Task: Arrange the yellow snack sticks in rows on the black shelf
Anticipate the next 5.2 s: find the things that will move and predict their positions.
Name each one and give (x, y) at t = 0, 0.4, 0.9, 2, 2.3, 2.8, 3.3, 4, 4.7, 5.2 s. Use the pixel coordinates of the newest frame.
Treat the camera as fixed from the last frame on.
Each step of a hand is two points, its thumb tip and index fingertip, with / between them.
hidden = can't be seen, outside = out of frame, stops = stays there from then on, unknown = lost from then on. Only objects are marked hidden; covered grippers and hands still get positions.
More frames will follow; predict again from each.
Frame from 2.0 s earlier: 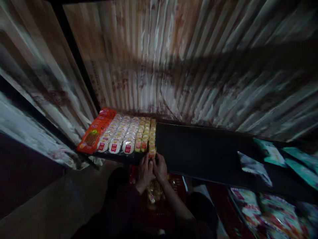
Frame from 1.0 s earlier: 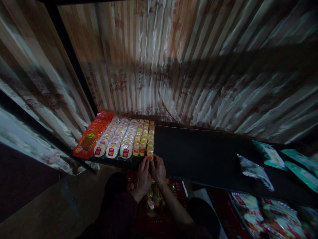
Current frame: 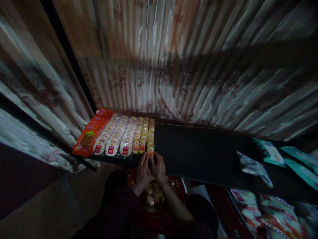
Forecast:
left hand: (146, 168)/(149, 155) (147, 165)/(149, 155) (147, 163)/(149, 155) (147, 165)/(149, 155) (146, 165)/(148, 155) (147, 163)/(148, 152) (145, 163)/(149, 152) (148, 158)/(148, 149) (147, 158)/(148, 149) (146, 161)/(146, 152)
right hand: (152, 157)/(152, 152) (152, 156)/(152, 153) (151, 157)/(151, 153) (155, 155)/(154, 151) (153, 154)/(153, 151) (157, 150)/(156, 146) (154, 147)/(154, 142) (156, 142)/(155, 138) (154, 143)/(155, 139) (158, 149)/(158, 145)

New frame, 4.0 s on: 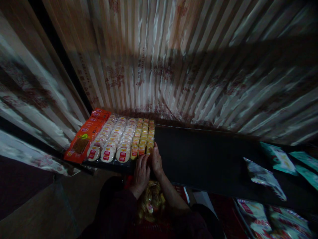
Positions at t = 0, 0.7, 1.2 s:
right hand: (156, 148)/(155, 142) (154, 149)/(156, 144) (158, 156)/(159, 150)

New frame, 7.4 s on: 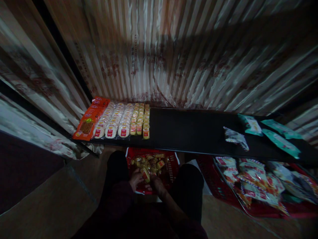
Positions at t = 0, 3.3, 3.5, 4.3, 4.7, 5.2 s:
yellow snack sticks with red label: (146, 175) (147, 170) (146, 169) (144, 165) (144, 165) (142, 163)
left hand: (146, 172)/(144, 170) (147, 172)/(146, 168) (147, 172)/(146, 168) (143, 170)/(145, 163) (143, 168)/(144, 162) (139, 166)/(140, 160)
right hand: (151, 174)/(146, 177) (149, 173)/(147, 171) (149, 173)/(147, 171) (147, 169)/(145, 166) (146, 169)/(145, 164) (145, 168)/(144, 162)

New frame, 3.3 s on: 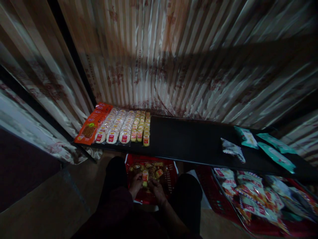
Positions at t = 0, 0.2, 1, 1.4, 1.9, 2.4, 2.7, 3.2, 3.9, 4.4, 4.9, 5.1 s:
yellow snack sticks with red label: (145, 178) (144, 177) (143, 173) (142, 172) (140, 170) (139, 166) (140, 165) (139, 163) (138, 156) (138, 150) (138, 146) (138, 145)
left hand: (145, 180)/(144, 176) (145, 180)/(144, 176) (141, 178)/(143, 171) (141, 176)/(142, 169) (137, 173)/(139, 168) (137, 170)/(137, 164) (138, 170)/(138, 164) (137, 168)/(136, 163) (137, 163)/(135, 157) (137, 157)/(135, 152) (137, 152)/(135, 148) (137, 153)/(135, 147)
right hand: (148, 181)/(145, 179) (147, 180)/(145, 179) (145, 177)/(144, 174) (144, 176)/(143, 172) (143, 175)/(143, 169) (143, 172)/(143, 165) (143, 172)/(143, 165) (142, 169)/(142, 163) (142, 163)/(141, 157) (142, 157)/(141, 152) (142, 154)/(141, 148) (141, 154)/(140, 148)

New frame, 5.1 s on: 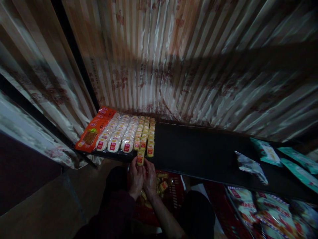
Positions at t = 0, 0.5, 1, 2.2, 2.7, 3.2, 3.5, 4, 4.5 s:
yellow snack sticks with red label: (141, 157) (140, 155) (140, 150) (142, 149) stops
left hand: (139, 165)/(138, 158) (139, 162)/(137, 156) (138, 157)/(137, 151) (138, 158)/(140, 153) (139, 160)/(140, 153) (141, 163)/(142, 152) (143, 163)/(144, 151) (143, 160)/(143, 149) (145, 155)/(144, 144)
right hand: (144, 167)/(143, 159) (144, 165)/(143, 158) (144, 164)/(142, 156) (144, 167)/(143, 156) (147, 168)/(143, 159) (152, 157)/(153, 149) (152, 155)/(154, 149) (151, 151)/(155, 145) (156, 148)/(157, 144)

